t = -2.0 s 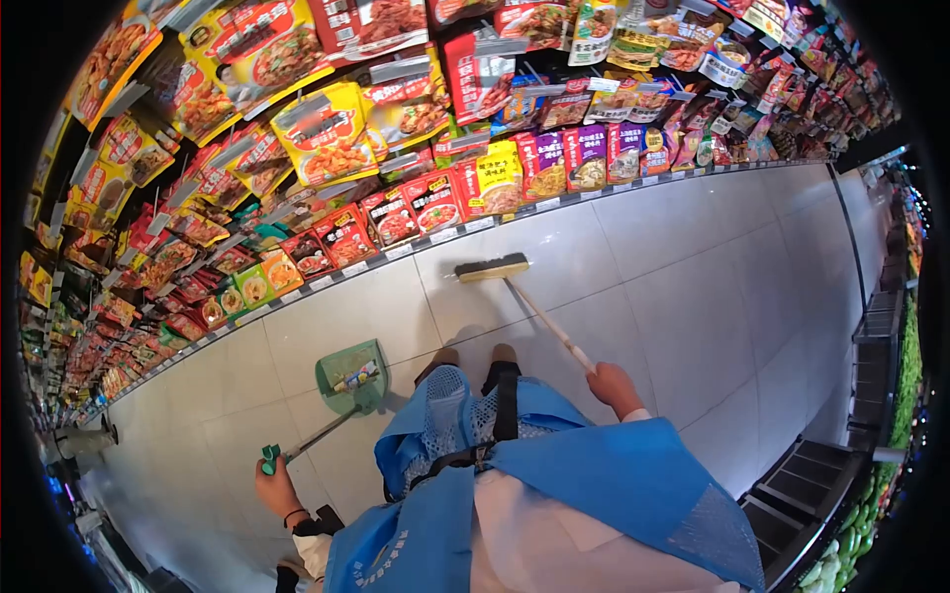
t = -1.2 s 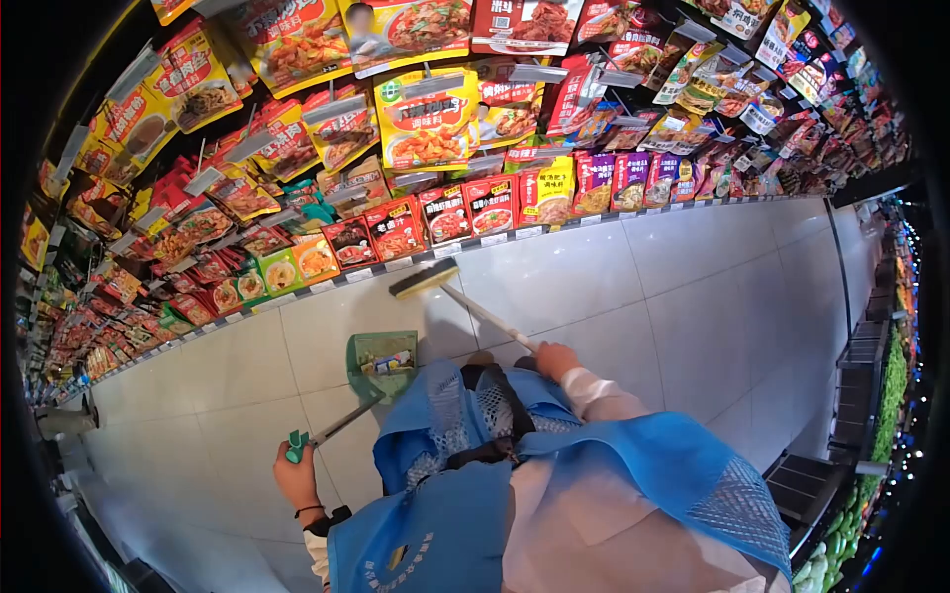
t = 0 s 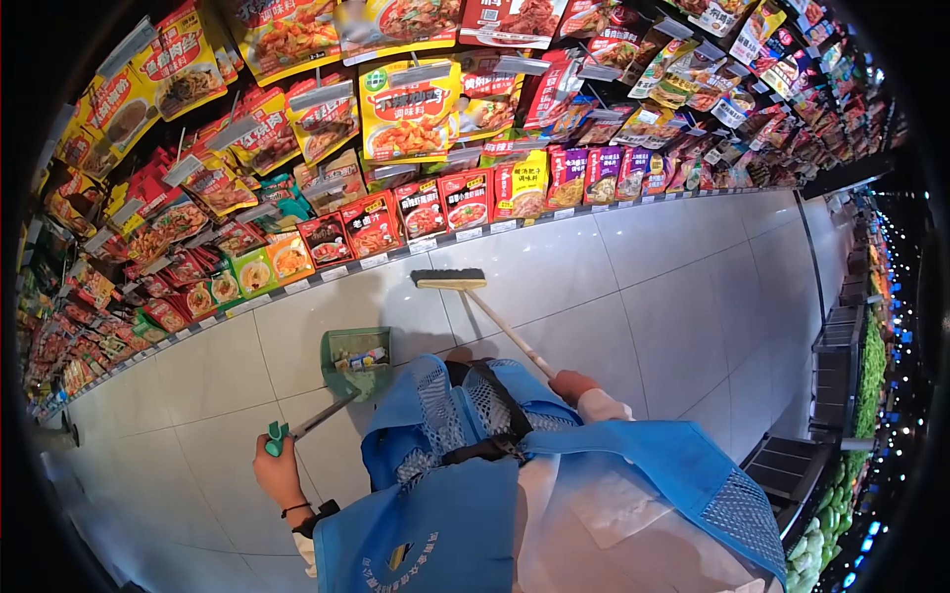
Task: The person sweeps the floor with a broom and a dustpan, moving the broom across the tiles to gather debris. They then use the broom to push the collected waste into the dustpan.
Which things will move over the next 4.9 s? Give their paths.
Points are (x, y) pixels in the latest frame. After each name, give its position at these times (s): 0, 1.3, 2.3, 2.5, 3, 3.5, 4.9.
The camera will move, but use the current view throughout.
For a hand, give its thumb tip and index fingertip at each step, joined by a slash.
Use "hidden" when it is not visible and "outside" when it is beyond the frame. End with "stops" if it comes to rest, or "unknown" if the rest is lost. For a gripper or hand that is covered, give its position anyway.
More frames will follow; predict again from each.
broom with pale handle and dark bristles: (487, 311) (500, 405) (504, 373) (497, 377) (458, 387) (400, 390) (345, 395)
green long-handled dustpan: (355, 368) (383, 401) (366, 400) (366, 395) (351, 382) (326, 379) (319, 384)
left hand: (287, 437)/(274, 440) (290, 406)/(274, 405) (295, 410)/(280, 408) (297, 409)/(283, 404) (289, 386)/(274, 376) (285, 379)/(271, 372) (284, 379)/(268, 372)
right hand: (555, 382)/(557, 388) (538, 473)/(533, 482) (521, 457)/(525, 452) (515, 462)/(517, 459) (479, 476)/(483, 469) (435, 485)/(441, 478) (414, 514)/(415, 500)

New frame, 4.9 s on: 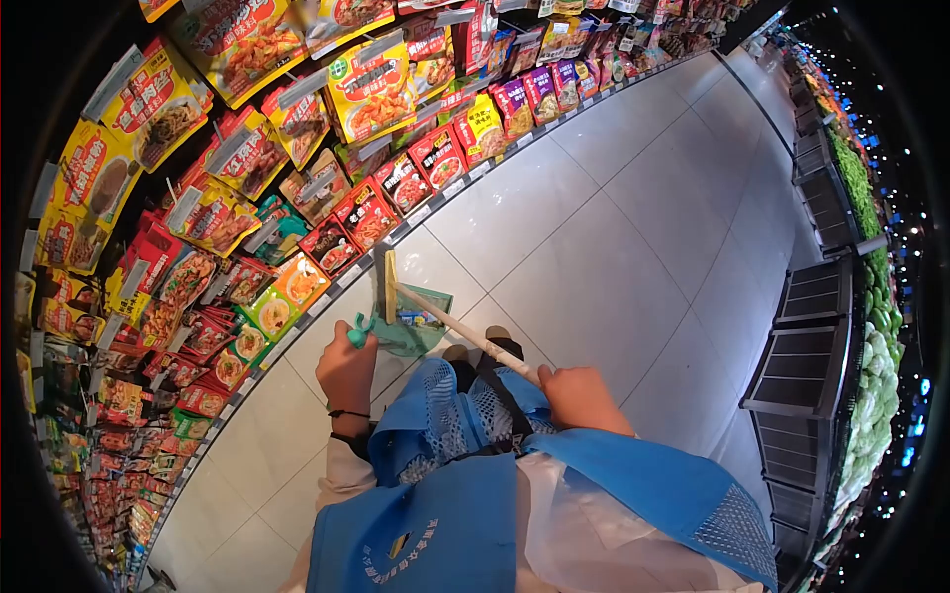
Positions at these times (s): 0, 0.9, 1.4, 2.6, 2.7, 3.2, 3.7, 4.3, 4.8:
broom with pale handle and dark bristles: (438, 314) (463, 326) (497, 316) (483, 315) (486, 314) (505, 343) (511, 339) (515, 289) (517, 288)
green long-handled dustpan: (407, 323) (421, 320) (426, 318) (411, 314) stops
left hand: (369, 335)/(350, 338) (381, 337)/(360, 336) (381, 337)/(361, 337) (380, 334)/(356, 335) (380, 334)/(357, 335) (380, 333)/(358, 335) (377, 333)/(355, 336) (376, 330)/(356, 332) (364, 380)/(347, 386)
right hand: (554, 397)/(548, 381) (595, 424)/(593, 407) (634, 410)/(625, 385) (591, 396)/(589, 383) (592, 400)/(591, 387) (629, 435)/(632, 420) (652, 422)/(652, 408) (548, 380)/(552, 371) (548, 372)/(553, 375)

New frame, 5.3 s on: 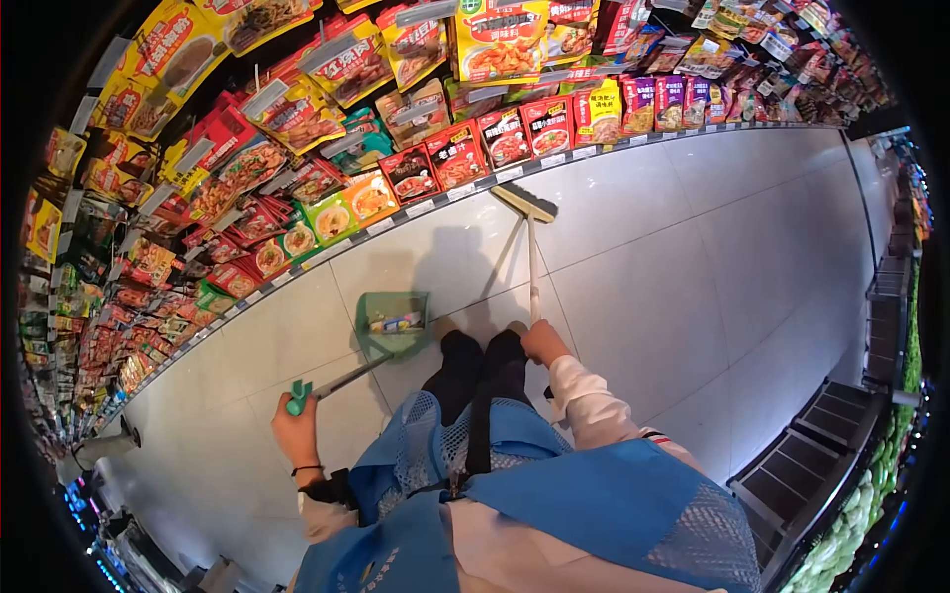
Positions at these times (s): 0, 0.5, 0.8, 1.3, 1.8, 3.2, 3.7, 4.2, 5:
broom with pale handle and dark bristles: (533, 249) (460, 309) (403, 343) (320, 303) (391, 342) (459, 360) (441, 416) (373, 444) (395, 409)
green long-handled dustpan: (390, 328) (319, 348) (289, 356) (263, 357) (262, 357) (315, 398) (313, 403) (304, 410) (303, 411)
left hand: (309, 396)/(297, 400) (238, 403)/(232, 406) (222, 412)/(218, 414) (214, 409)/(212, 414) (210, 407)/(208, 415) (232, 431)/(226, 428) stops
right hand: (528, 339)/(536, 338) (505, 407)/(511, 405) (469, 427)/(478, 420) (364, 369)/(374, 361) (463, 432)/(470, 431) (476, 442)/(483, 440) (465, 503)/(475, 498) (443, 519)/(456, 515) (441, 489)/(448, 486)

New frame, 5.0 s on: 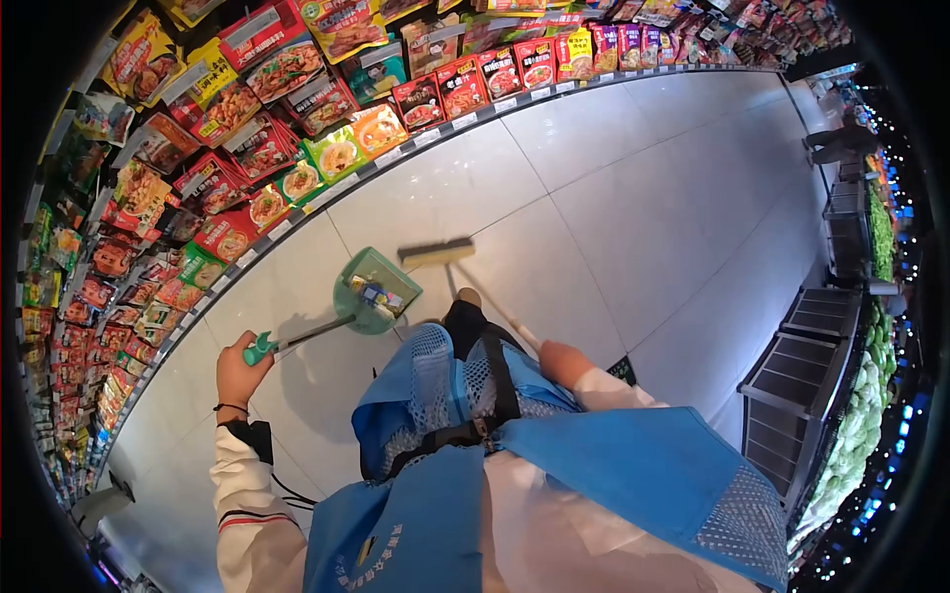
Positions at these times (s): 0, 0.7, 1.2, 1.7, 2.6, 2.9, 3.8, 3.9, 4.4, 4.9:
broom with pale handle and dark bristles: (472, 283) (496, 302) (506, 301) (556, 291) (599, 187) (602, 161) (558, 120) (553, 120) (565, 127) (617, 112)
green long-handled dustpan: (371, 294) (378, 290) (376, 280) (383, 275) (405, 239) (421, 192) (426, 111) (427, 103) (443, 111) (469, 123)
left hand: (270, 354)/(257, 346) (268, 351)/(256, 344) (270, 339)/(258, 337) (276, 335)/(262, 336) (298, 296)/(288, 298) (332, 238)/(317, 235) (355, 161)/(337, 167) (357, 155)/(340, 161) (360, 154)/(342, 160) (396, 154)/(374, 167)
right hand: (542, 361)/(545, 361) (603, 377)/(604, 370) (613, 371)/(612, 366) (650, 357)/(655, 352) (659, 265)/(664, 271) (655, 216)/(653, 215) (608, 140)/(612, 142) (599, 143)/(602, 146) (620, 137)/(618, 139) (681, 124)/(674, 125)

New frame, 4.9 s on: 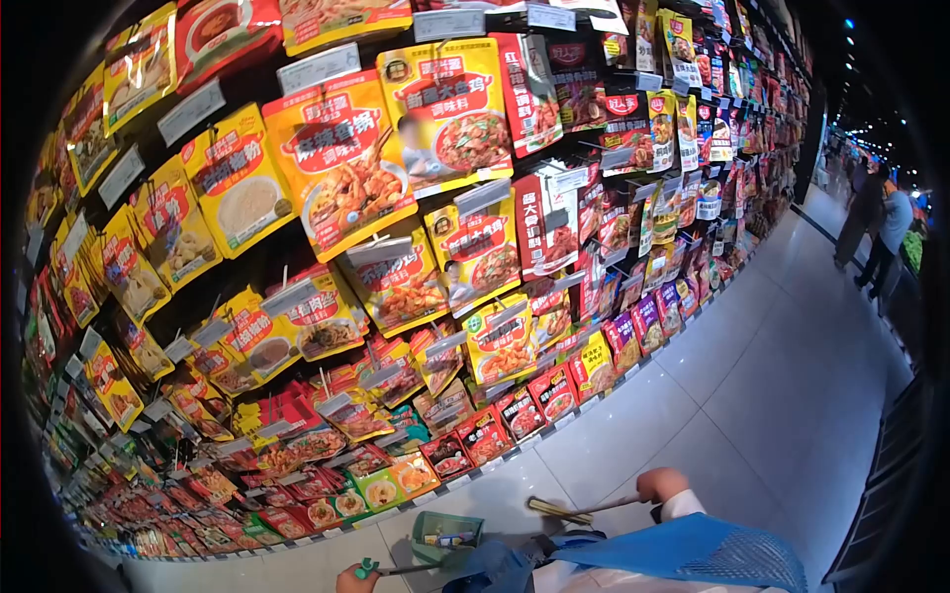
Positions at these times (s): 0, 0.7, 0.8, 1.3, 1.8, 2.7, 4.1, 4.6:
broom with pale handle and dark bristles: (576, 511) (697, 463) (705, 467) (711, 461) (729, 385) (711, 368) (744, 338) (731, 329)
green long-handled dustpan: (442, 538) (547, 504) (557, 498) (585, 471) (609, 427) (621, 407) (692, 367) (702, 360)
left hand: (378, 568)/(366, 569) (493, 535)/(474, 534) (502, 530)/(484, 528) (530, 503)/(511, 500) (564, 459)/(552, 459) (592, 446)/(579, 450) (680, 398)/(669, 399) (679, 372)/(668, 373)
right hand: (645, 501)/(644, 497) (745, 458)/(744, 453) (747, 463)/(748, 461) (760, 455)/(759, 456) (770, 381)/(770, 384) (739, 353)/(741, 356) (778, 335)/(779, 339) (748, 363)/(746, 365)

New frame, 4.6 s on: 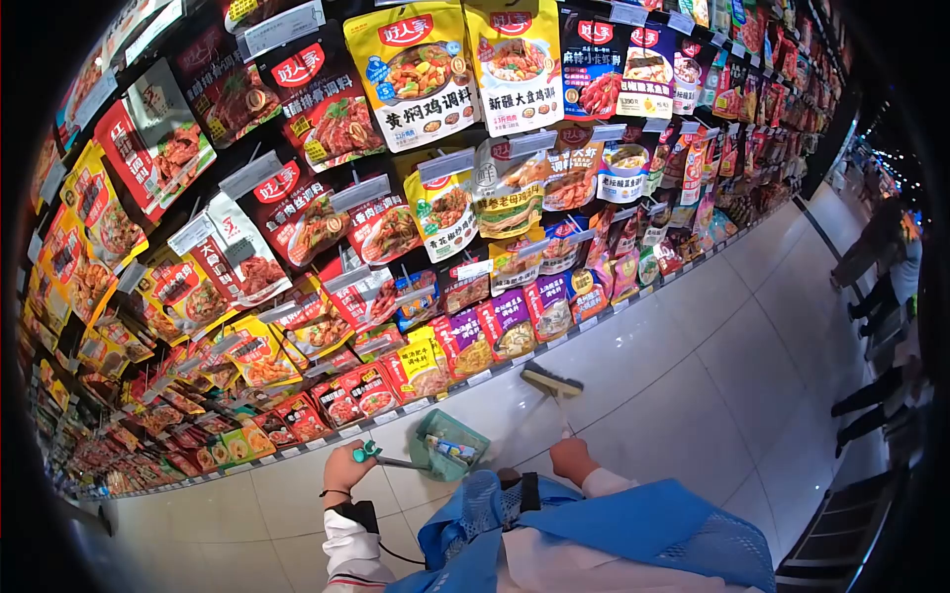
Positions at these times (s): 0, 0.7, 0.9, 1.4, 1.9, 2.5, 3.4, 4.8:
broom with pale handle and dark bristles: (558, 397) (510, 456) (536, 451) (575, 441) (577, 440) (580, 423) (587, 400) (599, 381)
green long-handled dustpan: (445, 448) (439, 449) (442, 447) (453, 447) (457, 446) (458, 441) (475, 420) (502, 390)
left hand: (375, 461)/(366, 454) (375, 464)/(364, 456) (377, 461)/(366, 454) (378, 461)/(366, 453) (376, 459)/(365, 451) (383, 463)/(372, 457) (398, 455)/(387, 452) (430, 430)/(413, 423)
right hand: (560, 460)/(560, 459) (571, 475)/(566, 467) (614, 459)/(615, 451) (638, 444)/(643, 445) (637, 435)/(644, 434) (622, 439)/(623, 438) (631, 403)/(633, 401) (653, 367)/(654, 365)

